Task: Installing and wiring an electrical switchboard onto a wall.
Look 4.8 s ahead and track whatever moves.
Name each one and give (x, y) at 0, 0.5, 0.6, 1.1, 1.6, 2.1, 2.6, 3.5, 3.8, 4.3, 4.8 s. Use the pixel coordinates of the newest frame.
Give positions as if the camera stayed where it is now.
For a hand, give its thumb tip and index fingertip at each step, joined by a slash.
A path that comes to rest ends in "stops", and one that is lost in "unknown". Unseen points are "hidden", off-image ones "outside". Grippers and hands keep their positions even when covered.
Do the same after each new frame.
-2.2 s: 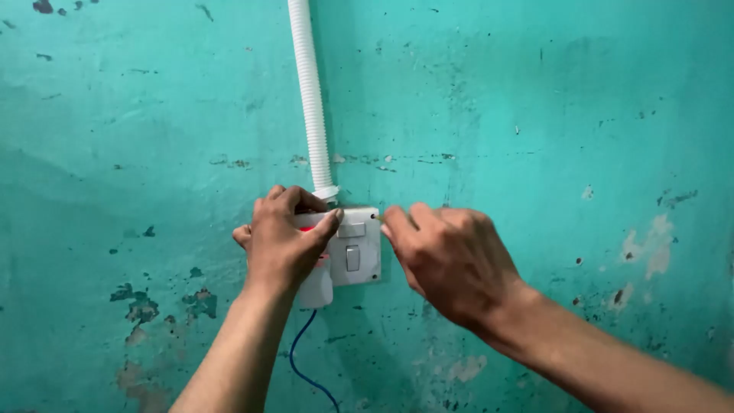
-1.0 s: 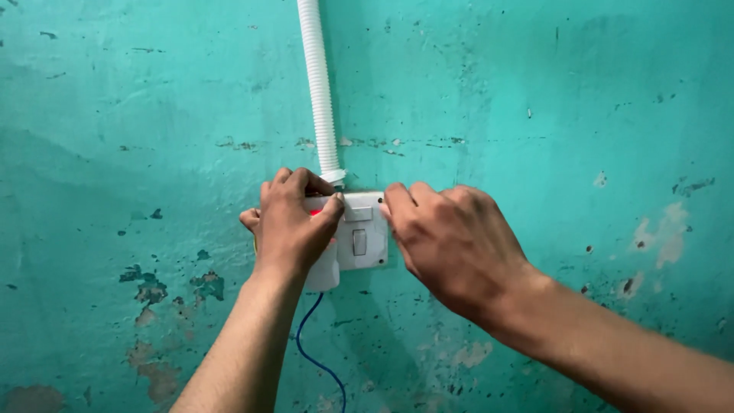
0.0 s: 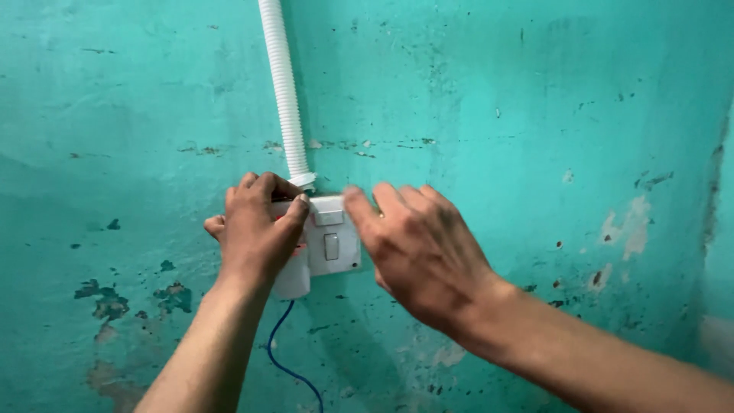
yellow tester screwdriver: (379, 207) (382, 209) (379, 208) hidden hidden hidden hidden hidden hidden (384, 209) (355, 209)
left hand: (304, 203)/(296, 200) (284, 188)/(296, 199) (281, 195)/(299, 199) (277, 224)/(297, 196) (275, 229)/(298, 199) (273, 227)/(297, 201) (273, 226)/(297, 200) (303, 214)/(293, 198) (313, 206)/(292, 197) (309, 206)/(291, 199) (306, 207)/(291, 199)
right hand: (386, 226)/(361, 197) (356, 225)/(361, 191) (388, 225)/(356, 181) (370, 224)/(374, 223) (391, 232)/(367, 202) (351, 235)/(370, 227) (363, 214)/(384, 222) (394, 235)/(391, 235) (371, 221)/(384, 227) (395, 230)/(372, 210) (388, 228)/(386, 227)

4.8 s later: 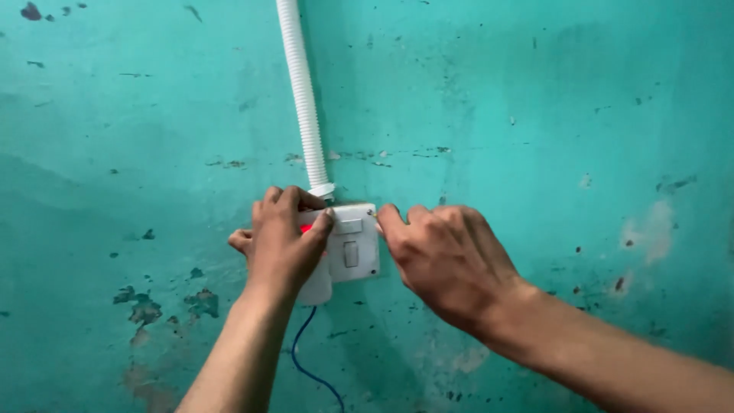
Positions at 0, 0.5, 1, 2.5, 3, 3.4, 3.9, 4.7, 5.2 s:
yellow tester screwdriver: (377, 219) (391, 223) (386, 218) (367, 207) (366, 212) (362, 217) (360, 211) (368, 216) (388, 200)
left hand: (330, 217)/(316, 209) (329, 213)/(317, 206) (324, 213)/(314, 202) (324, 221)/(313, 201) (323, 225)/(315, 203) (323, 225)/(315, 204) (324, 226)/(316, 204) (321, 230)/(318, 206) (354, 243)/(354, 190)
right hand: (410, 238)/(407, 236) (409, 237)/(393, 232) (416, 250)/(389, 215) (385, 207)/(371, 204) (378, 218)/(385, 205) (384, 215)/(389, 207) (361, 218)/(375, 200) (369, 226)/(374, 206) (384, 213)/(375, 202)

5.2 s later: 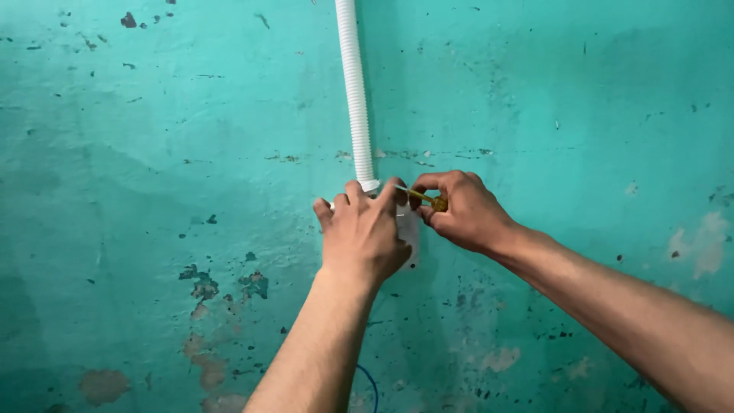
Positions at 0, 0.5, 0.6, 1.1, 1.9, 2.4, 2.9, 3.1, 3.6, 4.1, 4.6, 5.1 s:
yellow tester screwdriver: (425, 197) (445, 186) (444, 189) (434, 233) (439, 223) (443, 228) (447, 226) (446, 227) (450, 225) (451, 228) (450, 229) (445, 227)
left hand: (391, 238)/(393, 187) (392, 256)/(397, 199) (395, 261)/(399, 200) (396, 252)/(401, 201) (396, 251)/(399, 204) (393, 252)/(400, 205) (390, 253)/(405, 210) (392, 253)/(406, 213) (384, 258)/(407, 214) (389, 255)/(409, 212) stops
right hand: (421, 210)/(413, 200) (428, 213)/(413, 205) (427, 214)/(413, 206) (446, 223)/(431, 245) (435, 227)/(438, 216) (434, 229)/(438, 219) (437, 221)/(442, 223) (438, 223)/(443, 224) (439, 223)/(448, 222) (442, 226)/(447, 226) (439, 225)/(444, 226) (436, 225)/(443, 226)

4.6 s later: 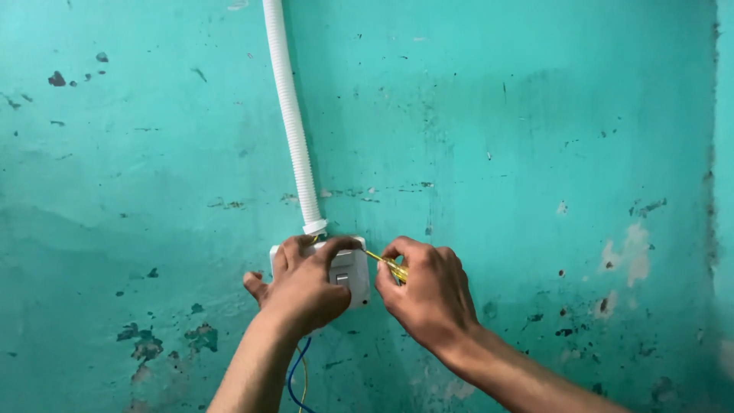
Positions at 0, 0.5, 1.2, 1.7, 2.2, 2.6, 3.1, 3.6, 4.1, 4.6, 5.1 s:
yellow tester screwdriver: (391, 265) (387, 264) (366, 255) (372, 252) (374, 255) (362, 254) (364, 254) (364, 256) (376, 259) (381, 254) (390, 259)
right hand: (380, 263)/(386, 262) (378, 263)/(386, 262) (374, 270)/(374, 256) (371, 264)/(376, 246) (377, 262)/(364, 244) (376, 268)/(363, 250) (374, 264)/(392, 277) (371, 276)/(370, 256) (378, 270)/(378, 254) (381, 264)/(385, 249) (386, 266)/(390, 251)

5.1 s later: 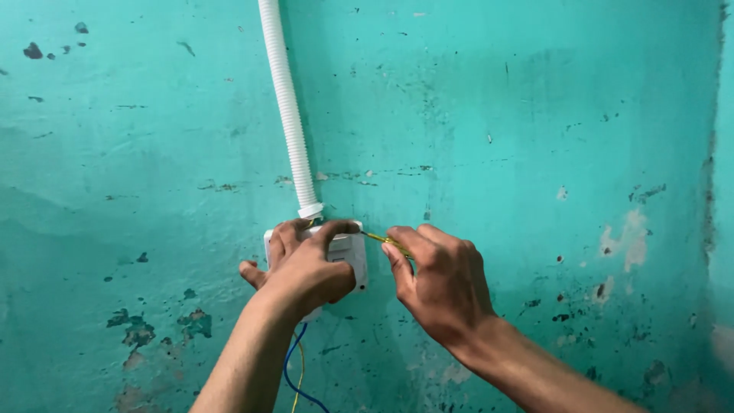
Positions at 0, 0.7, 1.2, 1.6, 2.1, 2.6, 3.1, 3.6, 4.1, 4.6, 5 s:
yellow tester screwdriver: (390, 243) (390, 242) (396, 252) (388, 242) (382, 244) (370, 241) (362, 239) (356, 241) (361, 240) (369, 246) (370, 244)
left hand: (341, 289)/(350, 230) (346, 284)/(348, 230) (340, 285)/(349, 230) (336, 288)/(347, 230) (336, 291)/(345, 229) (336, 289)/(347, 232) (333, 293)/(343, 233) (332, 296)/(343, 233) (331, 294)/(342, 231) (336, 283)/(342, 233) (327, 283)/(343, 233)
right hand: (386, 251)/(390, 235) (382, 246)/(387, 231) (389, 248)/(393, 252) (380, 248)/(383, 231) (371, 244)/(385, 242) (378, 248)/(391, 258) (374, 254)/(369, 237) (365, 258)/(365, 240) (366, 252)/(382, 260) (376, 262)/(383, 259) (373, 255)/(385, 261)

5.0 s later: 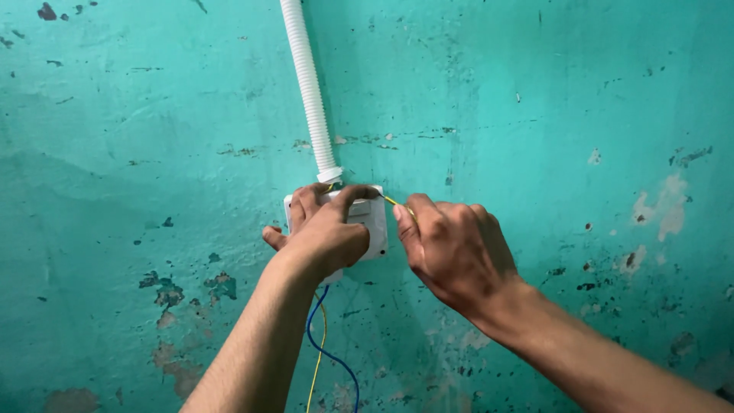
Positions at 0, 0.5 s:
right hand: (402, 217)/(414, 224) (405, 221)/(422, 237)

